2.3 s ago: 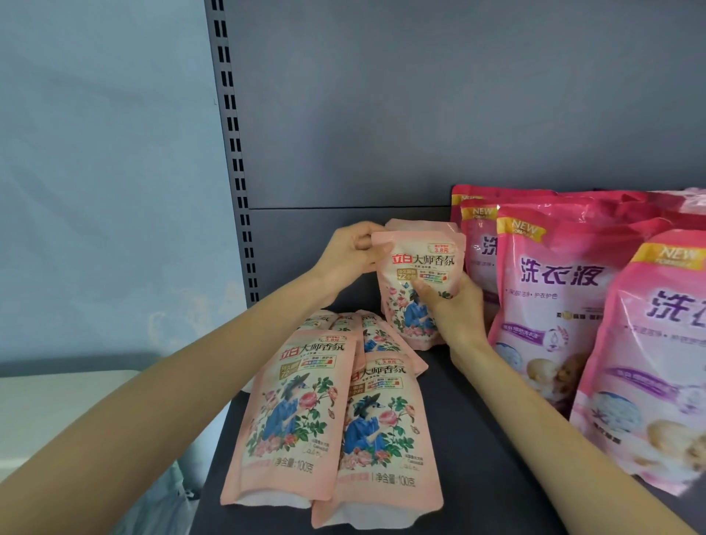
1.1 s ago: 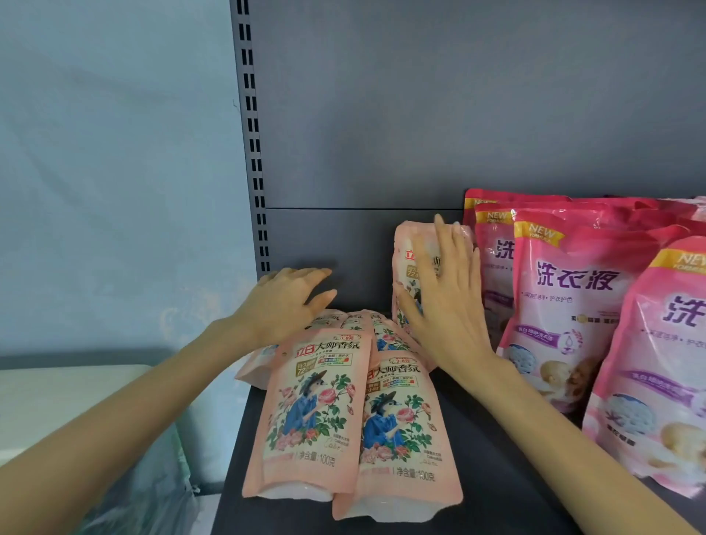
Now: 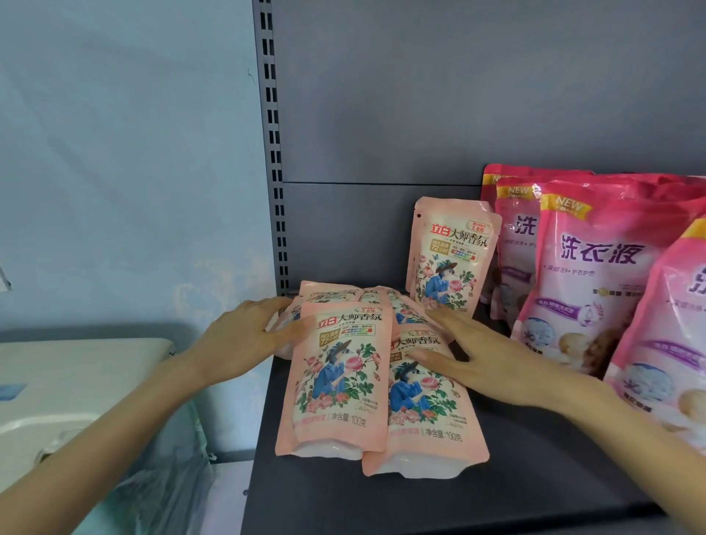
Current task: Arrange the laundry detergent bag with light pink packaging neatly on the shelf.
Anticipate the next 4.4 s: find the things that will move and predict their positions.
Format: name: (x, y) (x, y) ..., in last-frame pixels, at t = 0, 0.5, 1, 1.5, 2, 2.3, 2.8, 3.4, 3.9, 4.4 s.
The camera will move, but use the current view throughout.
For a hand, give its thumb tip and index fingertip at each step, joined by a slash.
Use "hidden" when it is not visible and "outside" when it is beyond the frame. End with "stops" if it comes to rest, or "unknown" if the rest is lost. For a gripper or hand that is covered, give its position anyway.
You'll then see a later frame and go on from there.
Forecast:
small peach floral detergent pouch: (320, 296) (320, 296) (310, 300) (308, 302) (300, 304) (302, 296) (303, 248) (313, 263) stops
small peach floral detergent pouch: (372, 296) (372, 296) (369, 297) (365, 294) (361, 293) (360, 292) (364, 244) (364, 248) (323, 263) (321, 263)
left hand: (315, 313)/(308, 301) (313, 312)/(311, 318) (320, 293)/(309, 301) (324, 297)/(303, 301) (306, 292)/(297, 294) (305, 272)/(299, 274) (288, 232)/(285, 224) (292, 236)/(300, 229) (279, 248)/(285, 245) (275, 245)/(283, 246)
right hand: (410, 353)/(407, 313) (415, 353)/(440, 325) (366, 296)/(381, 275) (362, 300)/(362, 296) (364, 302)/(364, 278) (362, 295)/(353, 282) (376, 238)/(377, 227) (373, 250)/(364, 245) (349, 271)/(331, 258) (355, 263)/(349, 254)

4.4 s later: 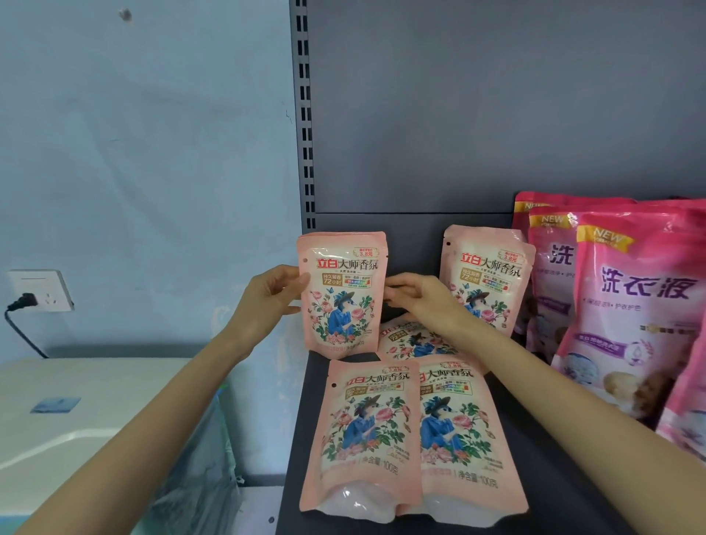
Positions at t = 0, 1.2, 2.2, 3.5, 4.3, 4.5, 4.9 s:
small peach floral detergent pouch: (342, 295) (360, 242) stops
small peach floral detergent pouch: (365, 434) (365, 434) (359, 436) (351, 358) (348, 255) stops
small peach floral detergent pouch: (460, 436) (460, 436) (459, 432) (514, 383) (350, 353) (344, 349) (340, 353)
left hand: (307, 273)/(314, 275) (337, 408)/(348, 357) (363, 360)/(364, 364) (332, 326)/(336, 312) (295, 276)/(322, 296) (269, 274)/(310, 294) (296, 316)/(319, 309)
right hand: (384, 292)/(378, 282) (445, 381)/(464, 371) (458, 405)/(458, 389) (517, 422)/(516, 386) (369, 380)/(366, 348) (360, 378)/(360, 347) (421, 397)/(422, 367)

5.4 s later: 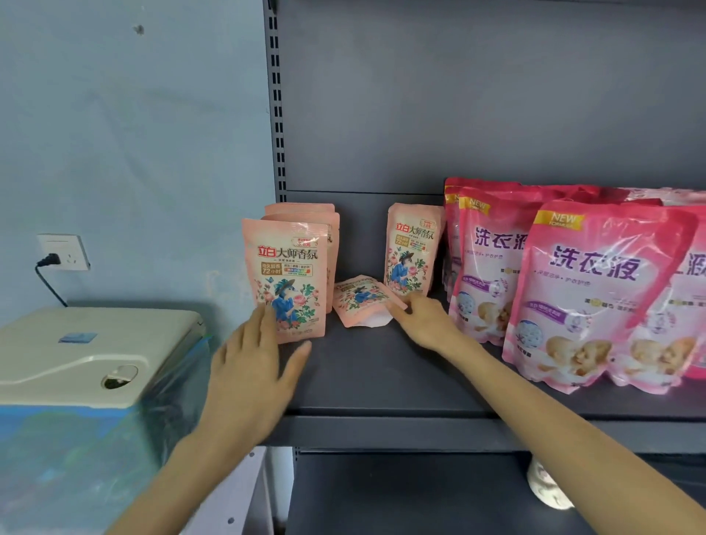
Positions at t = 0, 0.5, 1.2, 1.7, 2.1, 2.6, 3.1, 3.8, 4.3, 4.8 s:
small peach floral detergent pouch: (364, 300) (369, 302) (400, 315) (404, 280) (403, 276) (404, 265) (402, 263) (407, 267) stops
left hand: (308, 341)/(274, 307) (367, 343)/(351, 318) (386, 316)/(353, 300) (386, 290)/(382, 282) (379, 275)/(380, 272) (375, 263)/(382, 260) (391, 289)/(379, 270) (341, 346)/(345, 294) (413, 308)/(382, 260) (617, 266)/(523, 206)
right hand: (387, 300)/(399, 306) (379, 307)/(390, 303) (420, 316)/(427, 304) (431, 307)/(443, 294) (413, 292)/(426, 278) (402, 296)/(424, 280) (404, 294)/(425, 284) (429, 352)/(455, 295) (581, 325)/(557, 260) outside

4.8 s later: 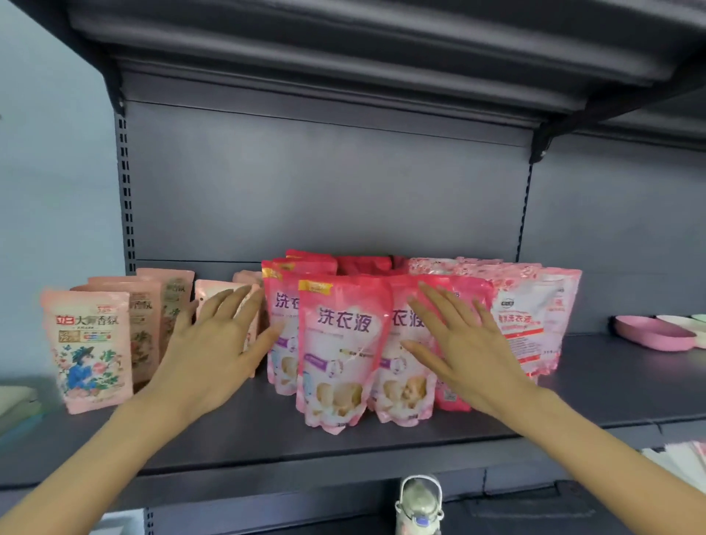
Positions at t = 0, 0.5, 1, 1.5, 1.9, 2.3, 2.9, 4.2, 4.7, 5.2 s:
large light pink perfumed detergent bag: hidden hidden hidden (437, 266) (437, 266) (437, 266) (437, 266) (488, 252) (495, 263) (501, 261)
large light pink perfumed detergent bag: hidden hidden hidden (488, 262) (488, 262) (488, 262) (491, 263) (537, 255) (547, 271) (545, 269)
left hand: (275, 326)/(263, 280) (369, 245)/(352, 215) (447, 246)/(420, 218) (531, 242)/(481, 219) (486, 235)/(461, 219) (483, 245)/(467, 237) (457, 260)/(458, 265) (480, 245)/(475, 246) (477, 266)/(479, 266) (474, 264)/(473, 264)
right hand: (407, 334)/(419, 313) (457, 268)/(458, 235) (528, 243)/(523, 223) (582, 244)/(563, 231) (556, 225)/(539, 224) (511, 240)/(505, 247) (493, 263)/(487, 264) (522, 243)/(522, 244) (522, 265)/(528, 265) (521, 264)/(528, 265)

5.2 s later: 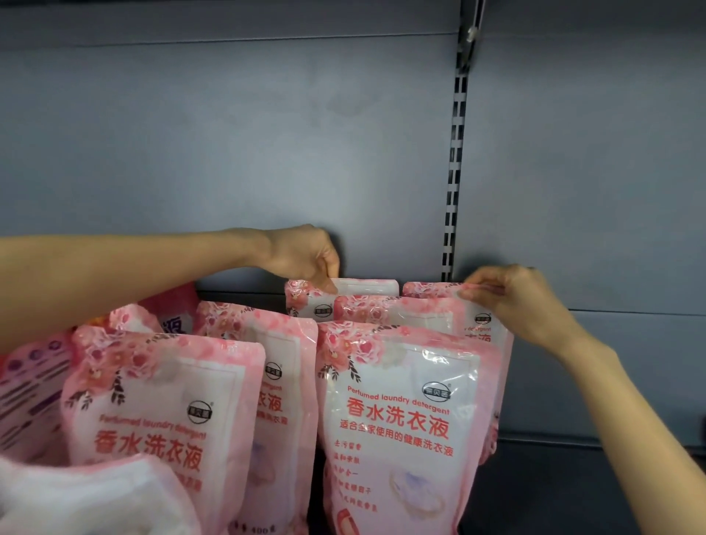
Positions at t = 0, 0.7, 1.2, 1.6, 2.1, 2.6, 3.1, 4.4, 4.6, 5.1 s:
large light pink perfumed detergent bag: (331, 296) (321, 297) (338, 300) (338, 300) (338, 300) (338, 300) (338, 300) (338, 300) (316, 286) (283, 281)
large light pink perfumed detergent bag: (474, 314) (458, 305) (413, 292) stops
large light pink perfumed detergent bag: (399, 312) (399, 312) (399, 312) (399, 312) (414, 310) (464, 409) (459, 410) stops
large light pink perfumed detergent bag: (405, 430) (405, 430) (405, 430) (405, 430) (389, 449) (354, 387) (335, 390) (351, 395) stops
left hand: (338, 292)/(334, 291) (334, 291)/(328, 295) (350, 270)/(355, 263) (347, 318)/(318, 329) (364, 359)/(357, 360) (321, 305)/(313, 313) (290, 302)/(308, 308) (304, 274)/(308, 267) (305, 288)/(313, 271) (265, 261)/(276, 264)
right hand: (456, 292)/(461, 298) (441, 291)/(443, 293) (427, 253)/(420, 274) (402, 271)/(401, 287) (399, 318)/(412, 319) (460, 310)/(461, 310) (453, 324)/(459, 320) (366, 276)/(367, 272) (355, 293)/(356, 286) (337, 286)/(343, 282)

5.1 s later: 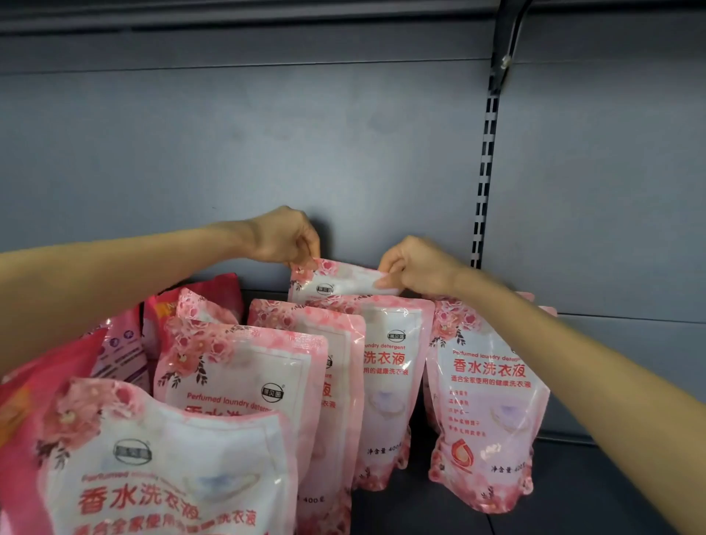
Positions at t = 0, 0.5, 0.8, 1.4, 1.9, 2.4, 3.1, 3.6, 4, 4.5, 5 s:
large light pink perfumed detergent bag: (342, 282) (322, 266) (318, 264) (319, 276) (314, 273) (360, 290) (382, 290) (396, 293) (397, 293) (397, 293) hidden
large light pink perfumed detergent bag: (518, 298) (518, 298) (518, 298) (518, 298) (518, 298) (518, 298) (518, 298) (487, 293) (466, 290) (451, 296) hidden
left hand: (308, 263)/(317, 266) (294, 229)/(301, 231) (328, 238)/(338, 234) (296, 247)/(304, 256) (319, 236)/(310, 240) (364, 281)/(355, 283) (377, 284)/(371, 287) (356, 284)/(364, 290) (358, 291)/(364, 292) (375, 325)/(358, 323) (379, 313)/(356, 308)
right hand: (372, 288)/(379, 284) (354, 230)/(353, 230) (347, 234)/(350, 235) (398, 264)/(398, 278) (459, 312)/(464, 312) (470, 324)/(481, 316) (474, 320)/(488, 316) (484, 296)/(485, 299) (477, 294)/(488, 298) (454, 296)/(468, 301) (472, 318)/(482, 304)

